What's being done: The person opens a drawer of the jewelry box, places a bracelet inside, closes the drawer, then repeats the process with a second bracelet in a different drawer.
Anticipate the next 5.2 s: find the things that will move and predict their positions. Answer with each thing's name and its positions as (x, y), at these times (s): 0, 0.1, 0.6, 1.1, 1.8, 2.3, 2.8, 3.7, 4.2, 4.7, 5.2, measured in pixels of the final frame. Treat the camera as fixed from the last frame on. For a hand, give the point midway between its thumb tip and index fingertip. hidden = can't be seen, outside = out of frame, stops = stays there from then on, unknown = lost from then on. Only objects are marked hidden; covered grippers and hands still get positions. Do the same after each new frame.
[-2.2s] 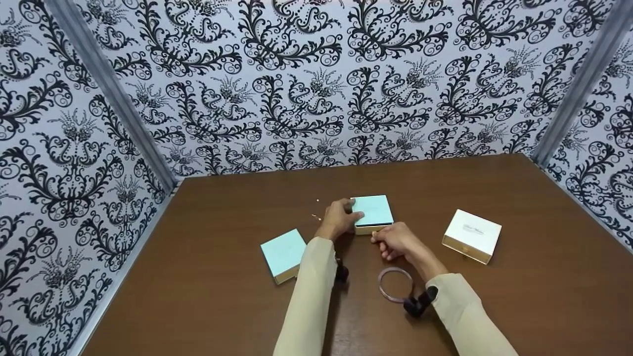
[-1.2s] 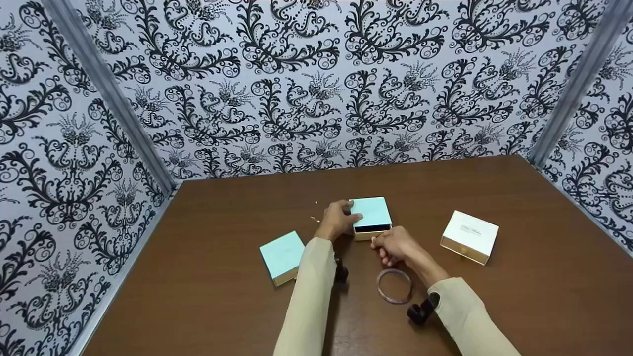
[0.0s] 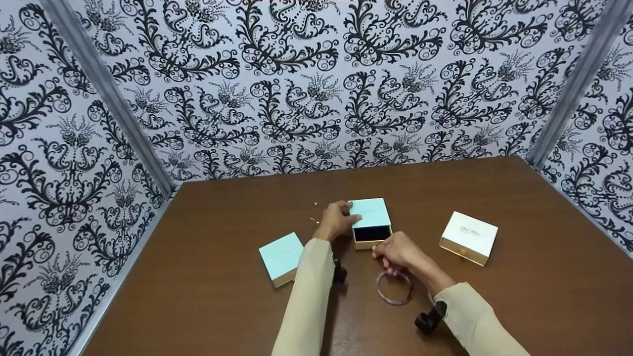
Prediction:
pinkish bangle bracelet: (394, 287) (394, 287) (394, 287) (394, 287) (394, 287) (394, 287) (394, 287) (394, 287) (393, 287) (389, 282) (387, 273)
right hand: (376, 258) (377, 259) (378, 261) (378, 262) (379, 263) (379, 263) (378, 261) (393, 275) (397, 278) (396, 275) (397, 268)

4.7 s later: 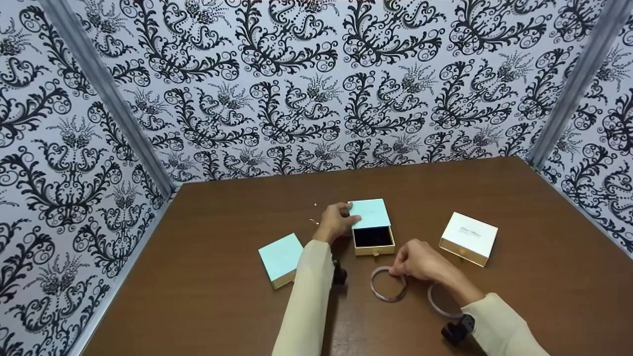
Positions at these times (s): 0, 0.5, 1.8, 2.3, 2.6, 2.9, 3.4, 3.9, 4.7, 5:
pinkish bangle bracelet: (389, 283) (387, 274) (377, 245) (375, 243) (373, 240) stops
right hand: (395, 276) (397, 269) (391, 244) (390, 242) (390, 240) (389, 239) (388, 236) (388, 236) (385, 237) (384, 244)

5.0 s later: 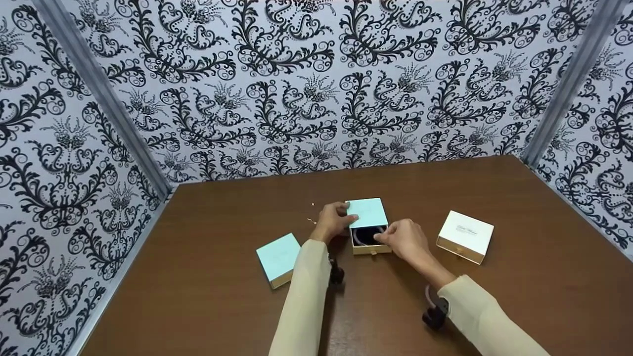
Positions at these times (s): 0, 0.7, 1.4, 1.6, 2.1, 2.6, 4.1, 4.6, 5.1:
right hand: (381, 243) (379, 257) (375, 260) (375, 260) (375, 260) (374, 258) (371, 247) (371, 244) (371, 242)

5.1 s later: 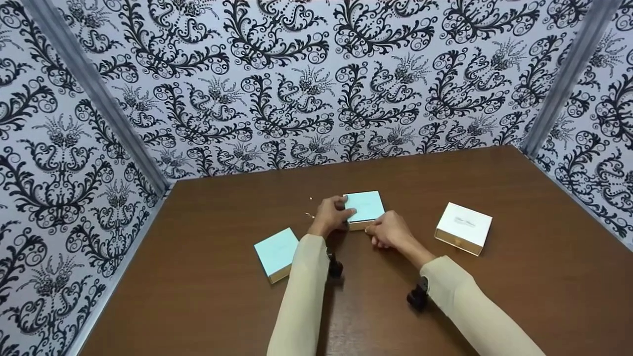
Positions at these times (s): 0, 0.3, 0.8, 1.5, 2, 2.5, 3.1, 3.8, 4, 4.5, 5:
left hand: (354, 207) (353, 206) (354, 207) (354, 207) (354, 206) (355, 207) (385, 211) (432, 233) (441, 239) (450, 244) (459, 248)
right hand: (369, 235) (368, 234) (368, 234) (368, 231) (374, 231) (403, 217) (443, 207) (474, 206) (475, 208) (474, 213) (474, 215)

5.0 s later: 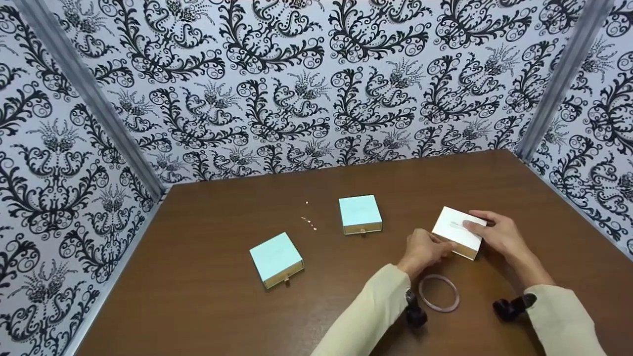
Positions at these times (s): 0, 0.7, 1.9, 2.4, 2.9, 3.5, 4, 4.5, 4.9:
left hand: (454, 252) (452, 255) (448, 262) (446, 266) (442, 270) (439, 273) (439, 275) (435, 280) (434, 283)

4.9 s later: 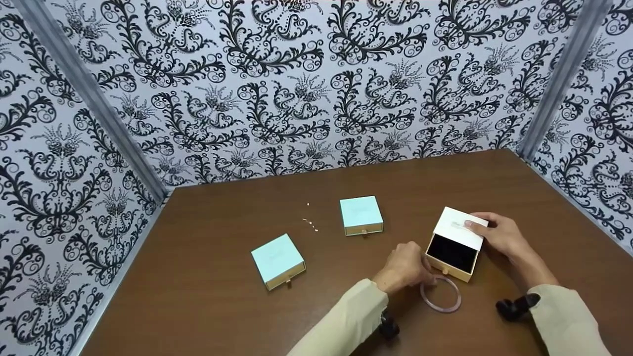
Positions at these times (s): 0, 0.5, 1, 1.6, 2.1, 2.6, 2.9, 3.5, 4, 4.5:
pale lilac bangle bracelet: (440, 294) (439, 293) (439, 293) (445, 275) (451, 260) (452, 257) (453, 256) stops
left hand: (436, 284) (431, 286) (429, 282) (435, 266) (435, 257) (440, 252) (439, 251) (442, 248) stops

